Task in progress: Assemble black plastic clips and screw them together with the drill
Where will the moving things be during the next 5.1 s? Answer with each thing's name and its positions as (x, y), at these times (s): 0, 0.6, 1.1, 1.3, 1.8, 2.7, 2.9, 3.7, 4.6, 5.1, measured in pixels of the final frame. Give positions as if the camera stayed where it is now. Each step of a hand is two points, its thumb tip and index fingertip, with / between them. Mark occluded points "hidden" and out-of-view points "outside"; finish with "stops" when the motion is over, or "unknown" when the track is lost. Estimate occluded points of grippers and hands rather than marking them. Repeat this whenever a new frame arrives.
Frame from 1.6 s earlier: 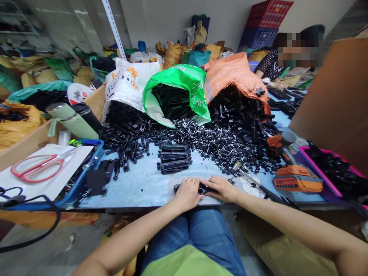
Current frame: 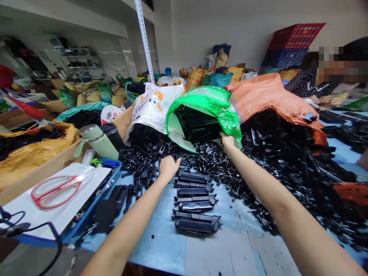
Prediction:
black plastic clip body: hidden (250, 240) outside outside outside outside outside outside (230, 267) outside
short black plastic clip arm: hidden (217, 264) (224, 262) (227, 266) hidden hidden hidden hidden hidden hidden
long black plastic clip lever: hidden hidden hidden hidden hidden hidden hidden hidden (310, 181) outside
left hand: (186, 163)/(182, 164) (225, 271)/(232, 254) outside/(238, 250) outside/(241, 257) (226, 257)/(225, 229) outside/(248, 261) outside/(252, 266) outside/(246, 254) (236, 271)/(239, 249) outside/(258, 253)
right hand: (229, 135)/(229, 139) (254, 256)/(251, 231) (256, 269)/(242, 236) outside/(244, 248) outside outside/(250, 246) outside/(257, 252) outside/(249, 245) (334, 192)/(326, 188) outside

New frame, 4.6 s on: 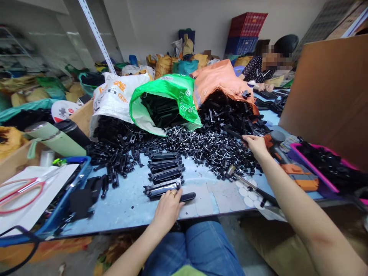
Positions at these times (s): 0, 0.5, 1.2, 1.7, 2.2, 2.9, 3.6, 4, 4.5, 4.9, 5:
black plastic clip body: (184, 198) (193, 207) (178, 205) (188, 201) (188, 201) (186, 201) (185, 201) (186, 201) (189, 201) (192, 198) (192, 202)
short black plastic clip arm: hidden hidden hidden (178, 218) (178, 218) (176, 220) (175, 219) (176, 220) (180, 226) hidden hidden
long black plastic clip lever: (241, 138) (205, 210) (200, 209) (210, 206) (210, 206) (210, 206) (210, 206) (210, 206) (213, 207) (206, 211) (204, 213)
left hand: (191, 202)/(193, 190) (204, 196)/(203, 186) (207, 218)/(201, 204) (210, 164)/(210, 164) (192, 170)/(195, 168) (178, 207)/(184, 199) (178, 208)/(182, 203) (178, 210)/(184, 202) (190, 215)/(194, 204) (205, 220)/(202, 200) (204, 216)/(196, 207)
right hand: (252, 141)/(250, 141) (220, 217)/(217, 208) (219, 213)/(221, 207) (225, 195)/(226, 193) (231, 183)/(229, 181) (200, 170)/(202, 167) (206, 182)/(207, 182) (212, 198)/(210, 196) (214, 212)/(208, 200) (218, 214)/(222, 202) (218, 219)/(226, 209)

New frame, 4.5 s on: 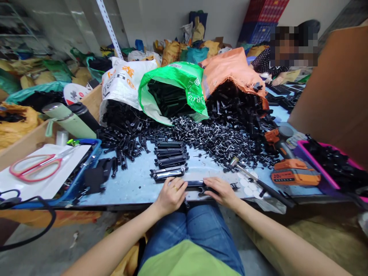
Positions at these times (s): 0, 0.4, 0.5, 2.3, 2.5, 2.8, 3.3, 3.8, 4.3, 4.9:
orange cordless drill: (286, 153) (286, 153) (286, 153) hidden (245, 136) (182, 131) (176, 137) (169, 142) (164, 152) (152, 165)
black plastic clip body: (193, 185) (195, 184) (195, 187) (156, 192) stops
long black plastic clip lever: (216, 190) (208, 193) (207, 194) hidden hidden hidden hidden hidden hidden hidden
left hand: (194, 195)/(199, 186) (208, 200)/(206, 184) (208, 197)/(201, 189) (188, 156)/(180, 147) (192, 160)/(184, 148) (191, 161)/(182, 148) (189, 161)/(180, 148) (187, 166)/(178, 153) (178, 182)/(172, 165) (177, 183)/(171, 167)
right hand: (216, 195)/(212, 184) (220, 196)/(225, 187) (220, 200)/(228, 193) unknown

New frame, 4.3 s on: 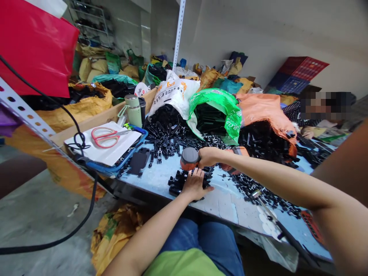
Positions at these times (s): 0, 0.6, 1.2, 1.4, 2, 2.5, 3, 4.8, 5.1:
orange cordless drill: (209, 159) (201, 168) (232, 156) (239, 154) (237, 158) (236, 165) (234, 176) (314, 204) (314, 204)
batch of assembled black clips: (182, 181) (182, 181) (182, 181) (182, 181) (182, 181) (182, 181) (182, 181) (182, 181) (210, 165)
left hand: (222, 190)/(213, 173) (221, 190)/(213, 174) (215, 177)/(208, 165) (215, 165)/(213, 157) (214, 166)/(213, 157) (221, 187)/(215, 172) (213, 210)/(211, 182) (193, 189)/(188, 178) (180, 201)/(171, 193)
right hand: (209, 169)/(211, 168) (201, 182)/(203, 177) (228, 163)/(228, 161) (236, 159)/(237, 158) (238, 166)/(237, 165) (239, 175)/(239, 175) (237, 188)/(236, 185) unknown

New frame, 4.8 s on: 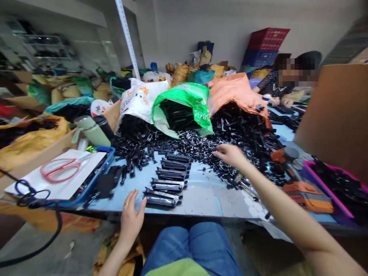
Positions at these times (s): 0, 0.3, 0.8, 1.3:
batch of assembled black clips: (174, 169) (171, 171) (166, 174) (143, 230)
left hand: (153, 203)/(148, 192) (140, 221)/(133, 214) (148, 223)/(149, 220) (130, 241)/(146, 230)

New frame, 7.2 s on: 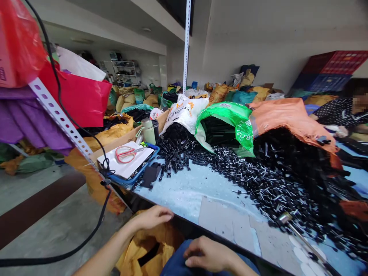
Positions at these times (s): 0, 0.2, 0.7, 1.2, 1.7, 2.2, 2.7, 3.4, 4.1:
black plastic clip body: hidden hidden hidden hidden (232, 185) (235, 204) (239, 201) (229, 182) (229, 193)
short black plastic clip arm: hidden hidden hidden hidden (214, 198) (221, 192) (228, 191) (227, 181) (217, 183)
left hand: (176, 219)/(178, 218) (190, 161)/(188, 156) (184, 141)/(180, 141) (186, 141)/(184, 140) (218, 198)/(220, 202) (230, 197)/(231, 191) (234, 198)/(237, 190) (231, 187)/(233, 178) (224, 188)/(223, 181)
right hand: (196, 270)/(190, 265) (203, 242)/(197, 239) (231, 159)/(229, 158) (230, 141)/(231, 141) (243, 196)/(239, 186) (243, 196)/(237, 188) (243, 200)/(238, 188) (238, 192)/(238, 178) (234, 184)/(232, 175)

